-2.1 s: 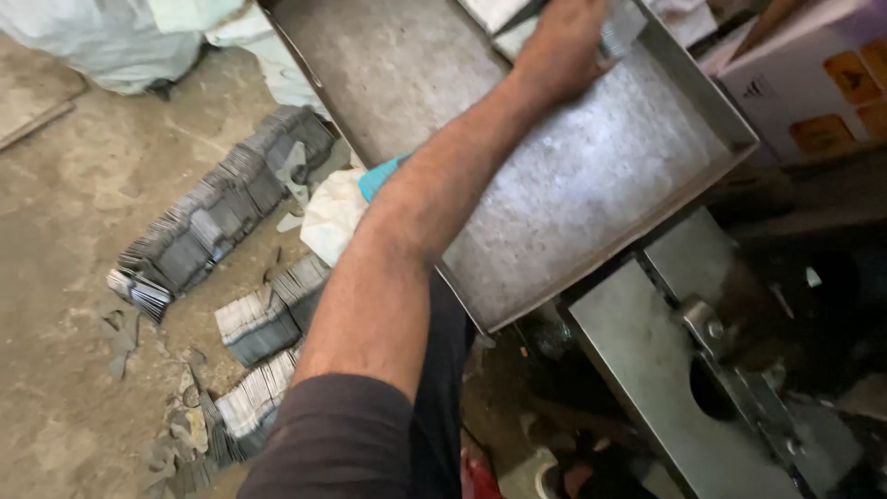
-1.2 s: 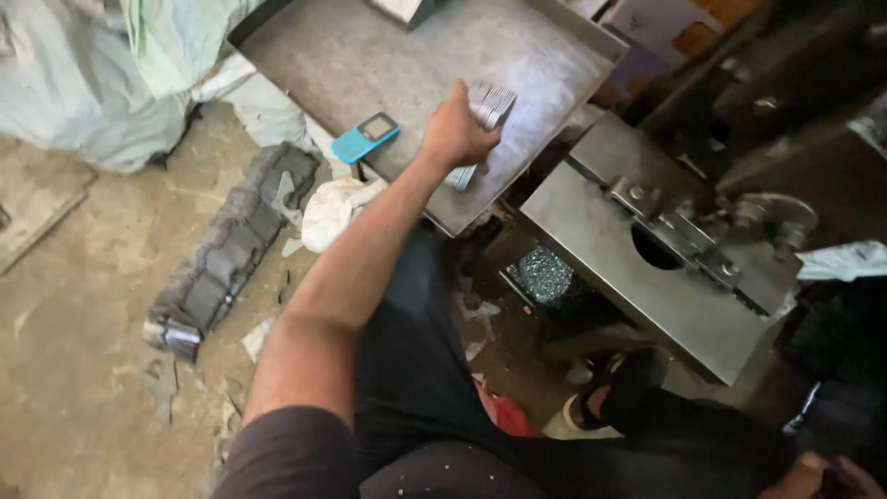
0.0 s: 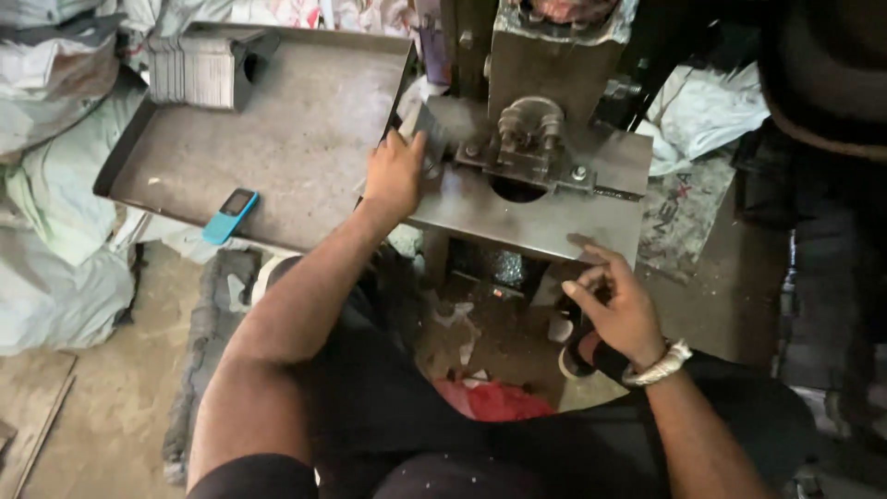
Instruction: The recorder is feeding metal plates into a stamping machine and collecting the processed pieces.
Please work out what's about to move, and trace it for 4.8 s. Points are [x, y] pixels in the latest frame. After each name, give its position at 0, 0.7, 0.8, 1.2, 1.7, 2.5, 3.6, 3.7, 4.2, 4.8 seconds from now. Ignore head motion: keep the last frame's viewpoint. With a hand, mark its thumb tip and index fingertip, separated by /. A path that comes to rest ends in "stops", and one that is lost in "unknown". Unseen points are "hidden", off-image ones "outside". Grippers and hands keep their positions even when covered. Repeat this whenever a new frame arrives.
stack of flat metal plates: [412, 146] [420, 153] [420, 152] [445, 154] stops
notched V-shaped metal plate: hidden hidden hidden [445, 140] [537, 212] [546, 200] [541, 216] [540, 211] [546, 235] [630, 194]
notched V-shaped metal plate: hidden hidden hidden hidden hidden hidden hidden [460, 148] [541, 201] [547, 197]
left hand: [420, 168]/[418, 136] [459, 197]/[460, 134] [456, 191]/[441, 128] [443, 168]/[446, 154] [541, 256]/[549, 237] [549, 251]/[553, 225] [443, 198]/[444, 174] [449, 187]/[449, 164] [523, 240]/[532, 216] [542, 240]/[544, 213]
right hand: [568, 287]/[584, 246] [553, 274]/[572, 238] [553, 278]/[572, 242] [560, 285]/[576, 256] [595, 240]/[602, 220] [569, 216]/[573, 204] [554, 200]/[544, 210] [555, 200]/[545, 210] [566, 219]/[562, 221] [640, 194]/[643, 189]

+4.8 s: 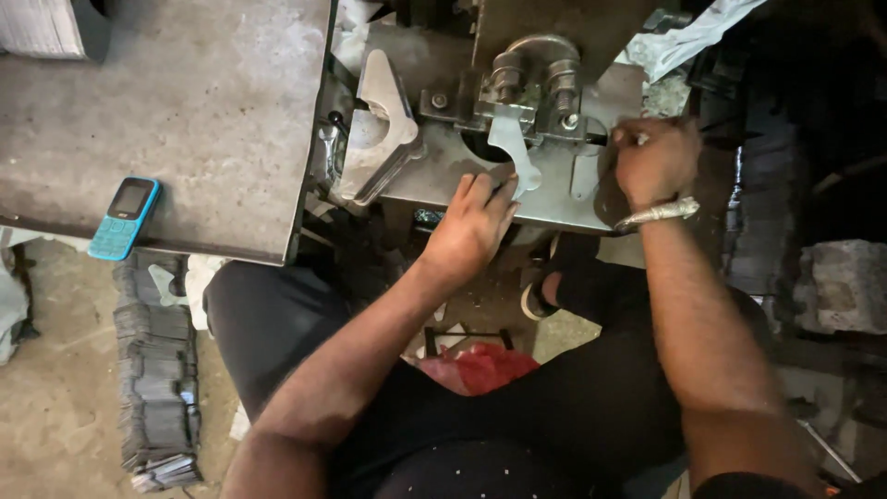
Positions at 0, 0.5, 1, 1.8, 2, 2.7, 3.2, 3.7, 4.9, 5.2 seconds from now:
notched V-shaped metal plate: [516, 159] [510, 155] [508, 197] [508, 171] [514, 185] [608, 129] [589, 141] stops
notched V-shaped metal plate: hidden hidden hidden [454, 141] [498, 169] [512, 153] [506, 155] [506, 179] [493, 162] [510, 188]
notched V-shaped metal plate: hidden hidden hidden hidden hidden hidden hidden hidden [376, 93] [458, 156]
left hand: [515, 211]/[513, 179] [514, 212]/[513, 183] [415, 169]/[402, 142] [445, 192]/[448, 147] [486, 225]/[492, 188] [513, 203]/[514, 176] [517, 210]/[507, 172] [372, 145]/[361, 127] [374, 143]/[369, 113] [444, 200]/[449, 159]
right hand: [621, 134]/[625, 127] [533, 211]/[513, 171] [518, 187]/[512, 195] [526, 147]/[516, 162] [526, 154]/[521, 159] [615, 124]/[620, 121] [523, 199]/[507, 158] [516, 167]/[506, 179] [510, 139]/[502, 150] [523, 178]/[520, 183]

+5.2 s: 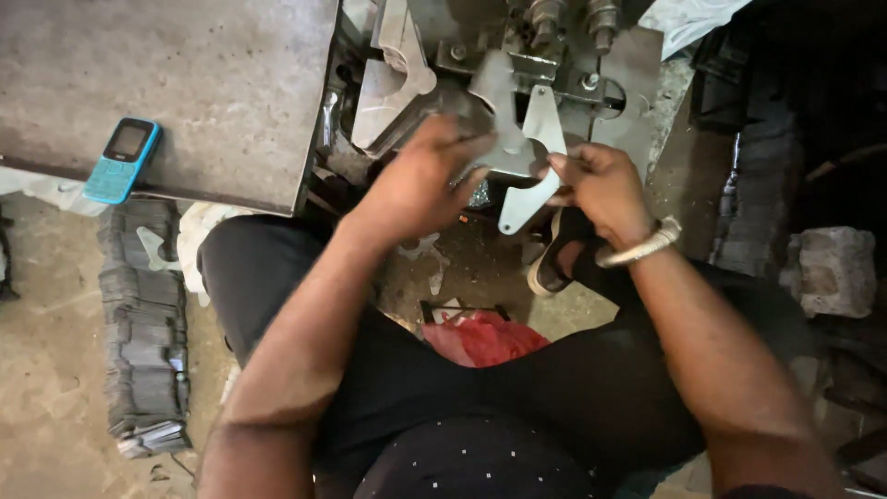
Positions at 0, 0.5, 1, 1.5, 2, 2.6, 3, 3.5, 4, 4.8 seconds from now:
notched V-shaped metal plate: [543, 164] [656, 133] [642, 113] [642, 113] [642, 113] [642, 113] [642, 113] hidden hidden hidden
notched V-shaped metal plate: [500, 122] [554, 119] [549, 121] [542, 120] [531, 147] [529, 137] [552, 166] [643, 106] stops
notched V-shaped metal plate: hidden hidden hidden hidden hidden [422, 47] [534, 128] [545, 117] [544, 120] [534, 142]
left hand: [480, 168]/[491, 125] [544, 170]/[548, 139] [540, 175]/[544, 142] [537, 179]/[537, 150] [414, 111]/[399, 76] [426, 103]/[421, 71] [517, 178]/[528, 147] [537, 170]/[540, 140] [536, 169]/[541, 140] [411, 124]/[406, 92]
right hand: [555, 156]/[550, 161] [671, 122]/[664, 133] [647, 101]/[676, 89] [547, 177]/[541, 131] [549, 120]/[537, 134] [545, 109]/[535, 124] [573, 139]/[564, 145] [652, 92]/[657, 89] [575, 159]/[573, 116] [549, 116]/[536, 128]

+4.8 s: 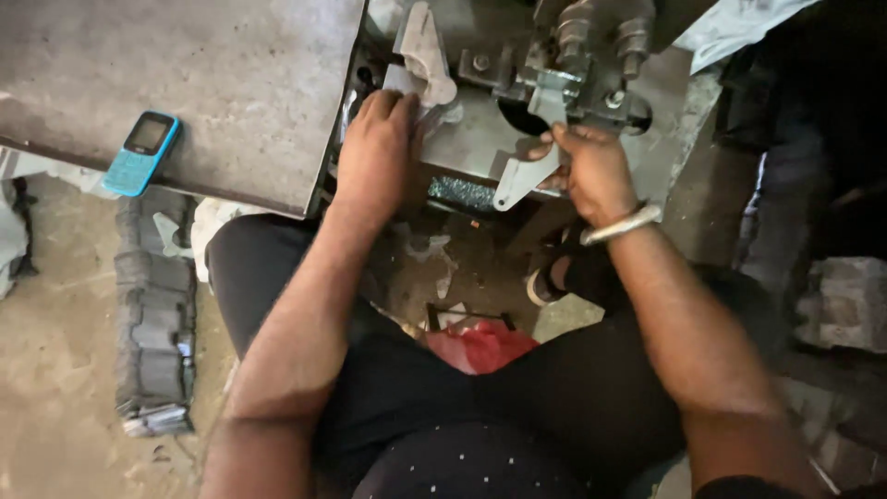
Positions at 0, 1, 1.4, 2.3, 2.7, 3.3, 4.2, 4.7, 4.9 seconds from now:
notched V-shaped metal plate: [543, 150] [672, 128] [660, 128] [660, 128] [660, 128] [660, 128] [660, 128] hidden hidden
notched V-shaped metal plate: hidden [571, 121] [572, 118] [551, 186] [539, 145] [537, 146] [704, 152] [680, 131] [675, 130]
left hand: [418, 129]/[414, 96] [546, 178]/[555, 143] [544, 180]/[557, 143] [410, 225]/[398, 191] [237, 246]/[223, 293] [394, 137]/[366, 127] [541, 203]/[557, 174] [558, 197]/[564, 166] [558, 197]/[563, 166]
right hand: [559, 123]/[546, 135] [684, 130]/[676, 133] [671, 108]/[679, 106] [556, 181]/[544, 185] [553, 112]/[540, 122] [549, 117]/[539, 127] [716, 131]/[702, 137] [676, 111]/[688, 107] [687, 112]/[698, 94]

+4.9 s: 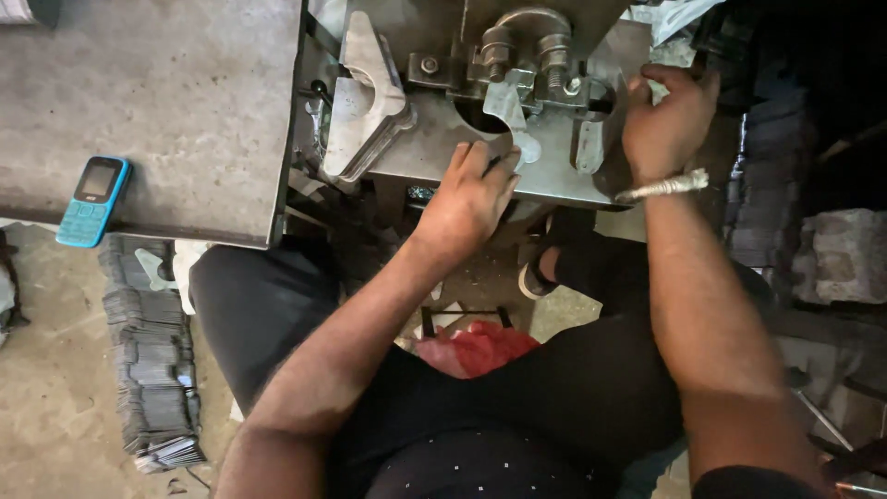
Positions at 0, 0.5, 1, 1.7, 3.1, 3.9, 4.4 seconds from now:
notched V-shaped metal plate: [514, 130] [492, 187] [490, 140] [562, 149] [588, 88] stops
notched V-shaped metal plate: hidden hidden hidden [505, 124] [491, 155] [500, 123] [613, 104]
notched V-shaped metal plate: hidden hidden hidden hidden hidden [424, 82] [501, 108]
left hand: [515, 185]/[516, 153] [483, 172]/[468, 136] [362, 136]/[359, 104] [501, 182]/[509, 151] [419, 133]/[400, 83] [422, 126]/[413, 81] [501, 162]/[504, 130]
right hand: [639, 85]/[648, 66] [524, 199]/[516, 182] [513, 113]/[501, 127] [588, 144]/[579, 142] [506, 156]/[500, 158] [522, 104]/[517, 112] [635, 102]/[630, 102]

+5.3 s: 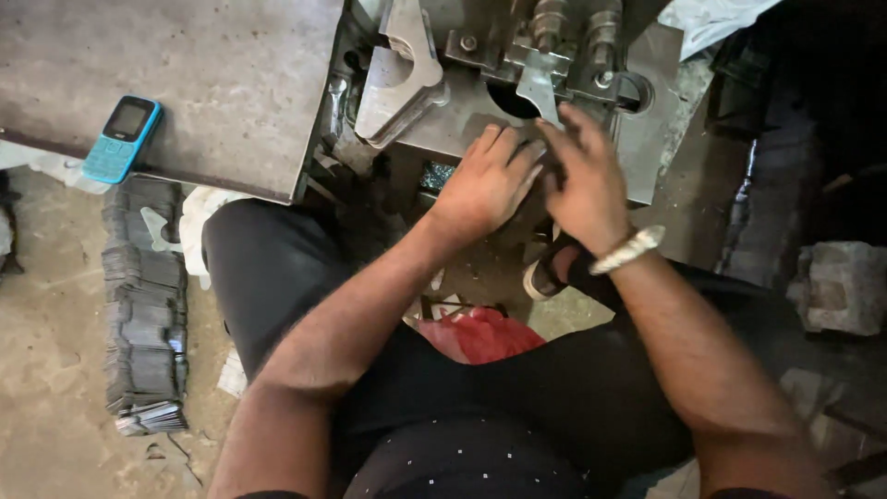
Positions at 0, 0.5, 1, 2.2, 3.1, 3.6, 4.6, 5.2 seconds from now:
notched V-shaped metal plate: [543, 105] [529, 139] [525, 127] [646, 89] [646, 89] [646, 89] hidden hidden
notched V-shaped metal plate: hidden hidden [403, 43] [547, 105] [507, 138] [524, 124] [644, 86] [656, 76]
left hand: [535, 174]/[541, 142] [416, 97]/[399, 64] [391, 108]/[393, 66] [534, 167]/[540, 129] [494, 134]/[481, 96] [391, 109]/[389, 82] [536, 152]/[538, 116] [537, 152]/[538, 119]
right hand: [557, 174]/[546, 125] [538, 131]/[526, 140] [540, 103]/[528, 115] [671, 76]/[704, 60] [542, 162]/[538, 154] [542, 96]/[531, 112] [670, 69]/[669, 70] [550, 151]/[538, 103]

